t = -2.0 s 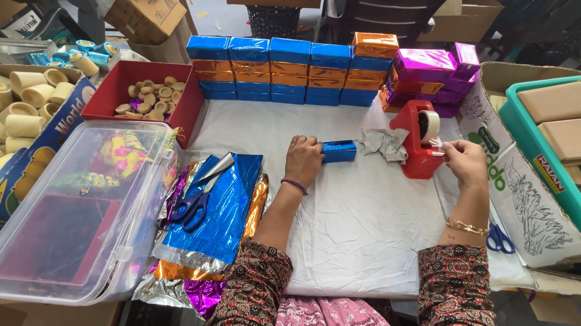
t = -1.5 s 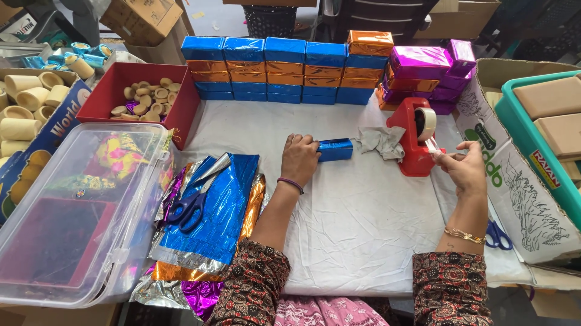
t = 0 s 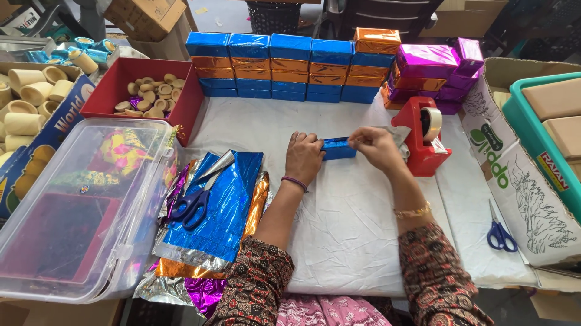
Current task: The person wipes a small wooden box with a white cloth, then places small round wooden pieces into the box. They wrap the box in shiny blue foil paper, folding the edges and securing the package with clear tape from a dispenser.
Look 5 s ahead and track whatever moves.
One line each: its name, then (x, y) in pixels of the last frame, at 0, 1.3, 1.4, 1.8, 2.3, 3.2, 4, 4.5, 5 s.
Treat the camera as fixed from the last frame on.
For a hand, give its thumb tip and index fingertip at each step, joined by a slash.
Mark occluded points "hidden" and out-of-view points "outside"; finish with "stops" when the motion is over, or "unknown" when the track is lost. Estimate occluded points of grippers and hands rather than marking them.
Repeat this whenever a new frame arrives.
left hand: (324, 152)/(323, 143) (324, 152)/(324, 144) (324, 151)/(324, 144) (325, 152)/(324, 145) (328, 154)/(324, 139) (333, 140)/(329, 122) (321, 136)/(320, 118) (322, 136)/(318, 121) (326, 138)/(327, 121)
right hand: (348, 143)/(350, 142) (339, 142)/(354, 129) (351, 134)/(359, 125) (333, 138)/(343, 142) (374, 129)/(376, 127) (340, 146)/(354, 126) (335, 153)/(340, 134) (337, 153)/(334, 134) (336, 155)/(341, 131)

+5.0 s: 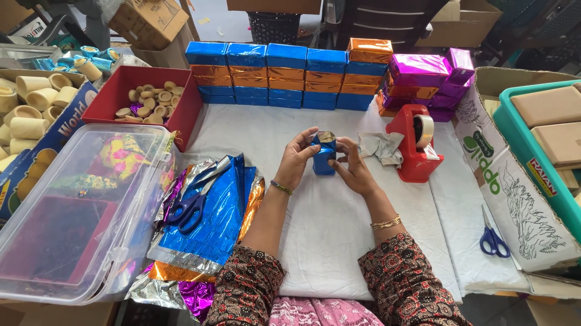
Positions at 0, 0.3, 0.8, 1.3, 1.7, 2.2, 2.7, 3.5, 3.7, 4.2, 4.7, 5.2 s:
left hand: (319, 146)/(320, 129) (321, 145)/(317, 131) (323, 150)/(321, 132) (326, 151)/(328, 145) (330, 163)/(327, 153) (330, 159)/(333, 152) stops
right hand: (329, 162)/(334, 139) (330, 160)/(332, 140) (333, 157)/(332, 148) (338, 150)/(334, 142) (335, 162)/(336, 149) (388, 133)/(386, 133) (435, 150)/(439, 152) (434, 158)/(455, 152) (433, 164)/(449, 155) (432, 166)/(437, 165) stops

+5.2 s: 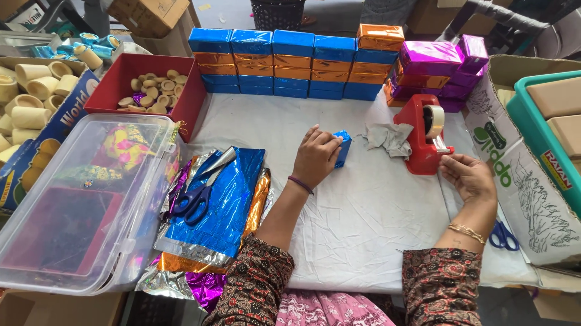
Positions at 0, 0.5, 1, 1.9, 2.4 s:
strip of clear tape: (441, 148) (442, 150) (382, 150) (342, 140) (341, 138)
right hand: (447, 156)/(447, 156) (444, 157)/(445, 156) (385, 148)/(387, 147) (343, 139)/(358, 132) (345, 132)/(357, 143)

